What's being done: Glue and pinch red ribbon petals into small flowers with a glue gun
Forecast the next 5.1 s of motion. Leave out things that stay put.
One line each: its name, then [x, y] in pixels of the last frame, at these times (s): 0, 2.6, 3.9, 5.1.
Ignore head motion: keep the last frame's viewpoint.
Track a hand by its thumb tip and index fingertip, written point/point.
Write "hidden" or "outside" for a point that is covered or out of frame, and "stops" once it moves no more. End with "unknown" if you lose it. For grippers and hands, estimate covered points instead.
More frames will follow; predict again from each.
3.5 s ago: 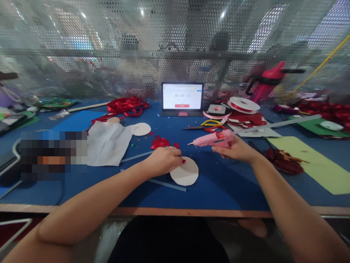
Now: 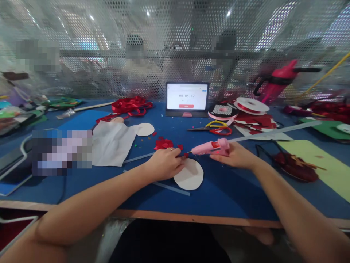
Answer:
pink hot glue gun: [214, 148] [209, 136] [219, 133] [219, 133]
left hand: [184, 164]/[183, 160] [183, 165]/[182, 161] [182, 165]/[180, 163] [180, 156]/[178, 156]
right hand: [211, 156]/[212, 154] [209, 144]/[207, 144] [191, 153]/[190, 154] [190, 149]/[192, 151]

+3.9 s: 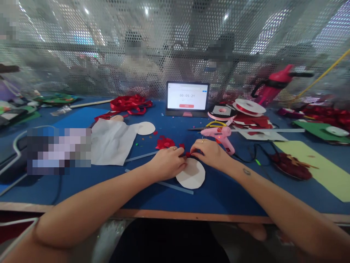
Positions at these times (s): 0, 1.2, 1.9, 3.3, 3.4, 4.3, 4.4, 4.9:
left hand: [185, 164]/[182, 162] [184, 155]/[181, 155] [185, 155]/[186, 157] [190, 160]/[191, 162] [190, 160]/[190, 161] [190, 161]/[190, 162] [189, 160]/[190, 161] [188, 158]/[190, 159]
right hand: [193, 152]/[192, 153] [193, 148]/[194, 150] [193, 150]/[193, 152] [195, 159]/[193, 156] [195, 158]/[193, 156] [199, 158]/[197, 160] stops

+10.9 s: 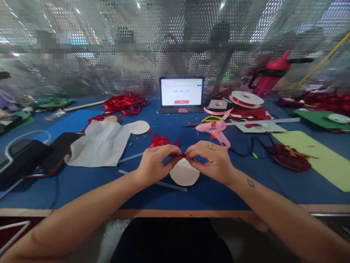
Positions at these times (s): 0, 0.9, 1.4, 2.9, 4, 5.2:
small red ribbon petal: [184, 156] [183, 156] [182, 157] [182, 157] [181, 154] [157, 133]
left hand: [180, 156]/[181, 155] [180, 158]/[182, 157] [178, 158]/[181, 159] [180, 159]/[184, 160] [182, 154]/[181, 155] [160, 127]/[160, 126]
right hand: [190, 156]/[189, 161] [192, 156]/[188, 163] [190, 158]/[185, 163] [186, 157]/[187, 159] [186, 154]/[184, 154] [192, 140]/[191, 141]

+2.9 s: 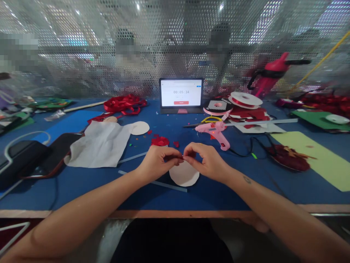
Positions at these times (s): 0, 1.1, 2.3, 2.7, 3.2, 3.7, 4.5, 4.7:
pink hot glue gun: [213, 129] [213, 129] [213, 129] [213, 129] [213, 129] [213, 129] [223, 122] [221, 124]
small red ribbon petal: [182, 158] [181, 154] [157, 133] hidden hidden hidden hidden hidden
small red ribbon petal: [176, 144] [176, 144] [176, 144] [176, 144] [176, 144] [182, 146] [189, 149] [189, 148]
left hand: [179, 160]/[184, 160] [181, 155]/[181, 156] [160, 128]/[160, 127] [166, 152]/[168, 151] [165, 153]/[167, 155] [182, 151]/[184, 153] [187, 155]/[187, 150] [189, 155]/[190, 148]
right hand: [186, 157]/[186, 159] [186, 155]/[184, 155] [191, 141]/[190, 142] [190, 146]/[190, 147] [198, 153]/[198, 156] [225, 142]/[226, 137] [220, 133]/[219, 140] [218, 136]/[216, 139]

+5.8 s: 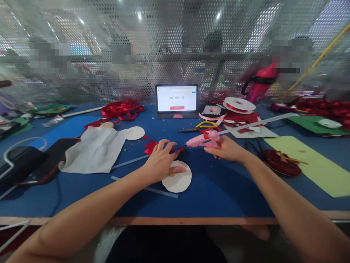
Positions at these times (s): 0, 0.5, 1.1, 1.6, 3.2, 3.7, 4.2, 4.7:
pink hot glue gun: [206, 140] [202, 144] [201, 144] [202, 144] [202, 124] [205, 134] stops
right hand: [205, 149]/[209, 152] [202, 152]/[205, 151] [202, 152]/[210, 156] [203, 152]/[210, 155] [201, 133]/[210, 137] [204, 143]/[210, 141] [188, 150]/[190, 152] [190, 146]/[188, 150]

